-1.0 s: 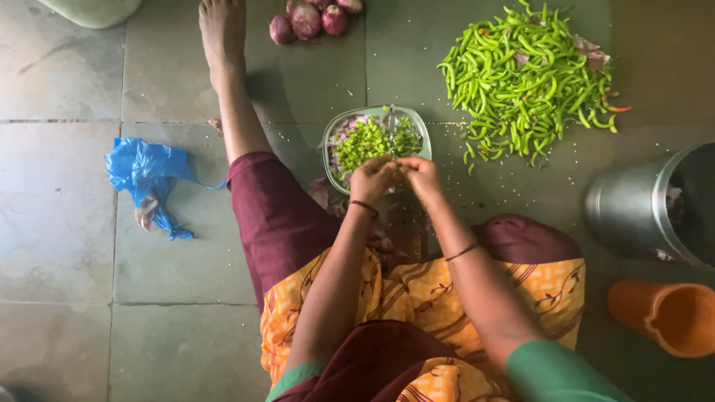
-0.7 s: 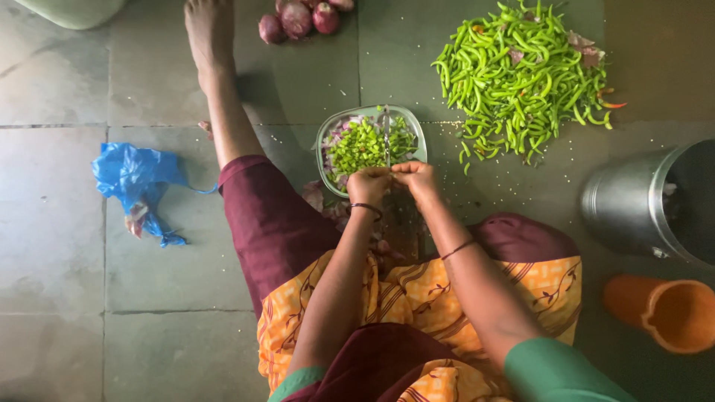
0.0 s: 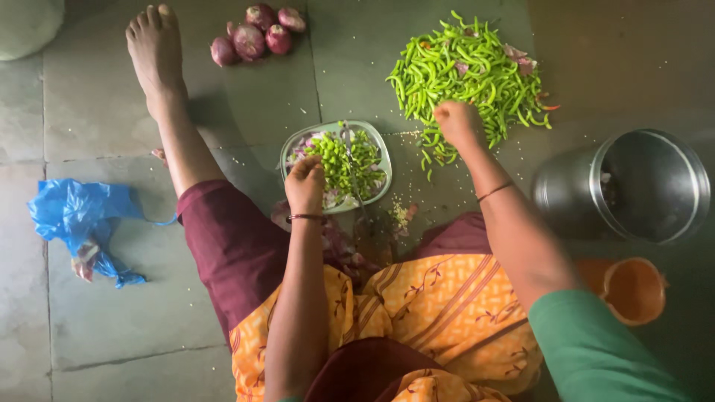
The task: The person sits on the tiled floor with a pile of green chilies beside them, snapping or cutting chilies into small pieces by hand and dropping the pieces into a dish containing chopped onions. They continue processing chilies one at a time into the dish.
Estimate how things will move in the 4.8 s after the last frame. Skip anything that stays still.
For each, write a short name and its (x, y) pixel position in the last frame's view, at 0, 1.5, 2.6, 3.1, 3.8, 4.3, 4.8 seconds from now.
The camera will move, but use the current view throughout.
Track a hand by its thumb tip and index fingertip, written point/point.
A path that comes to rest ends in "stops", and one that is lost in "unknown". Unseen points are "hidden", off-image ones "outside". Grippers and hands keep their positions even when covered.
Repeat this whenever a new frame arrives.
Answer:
small bunch of green chilies: hidden (371, 168) (343, 172) (332, 175) (370, 179) (368, 192) (362, 178)
left hand: (321, 156)/(322, 147) (345, 177)/(348, 168) (343, 183)/(339, 174) (337, 173)/(331, 167) (371, 193)/(369, 171) (355, 188)/(353, 187) (360, 177)/(359, 170)
right hand: (428, 109)/(427, 109) (395, 169)/(388, 164) (423, 210)/(428, 202) (438, 146)/(443, 140) (372, 184)/(370, 174) (389, 184)/(388, 183) (368, 171)/(362, 167)

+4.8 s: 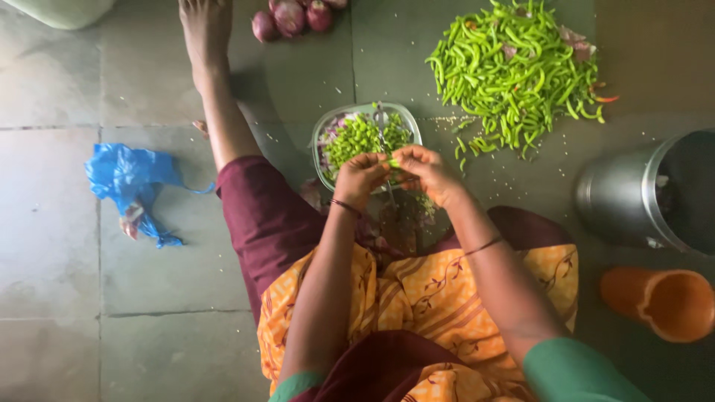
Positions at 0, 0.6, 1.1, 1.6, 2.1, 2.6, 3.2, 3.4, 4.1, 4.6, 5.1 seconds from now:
small bunch of green chilies: (392, 163) (387, 169) (383, 155) (388, 174) (385, 160) (384, 161) (386, 170) (385, 162) (405, 151) (397, 164) (387, 169)
left hand: (390, 161)/(390, 155) (389, 167)/(386, 159) (374, 149)/(372, 130) (388, 169)/(387, 165) (379, 156)/(376, 141) (379, 155)/(375, 149) (387, 168)/(383, 163) (383, 159)/(379, 149) (373, 155)/(371, 149) (364, 151)/(362, 147) (389, 164)/(388, 159)
right hand: (398, 156)/(393, 152) (383, 164)/(381, 155) (387, 141)/(384, 134) (384, 169)/(380, 161) (390, 150)/(383, 138) (381, 147)/(380, 142) (382, 160)/(380, 156) (379, 150)/(378, 146) (401, 141)/(401, 135) (392, 163)/(391, 156) (380, 161)/(380, 155)

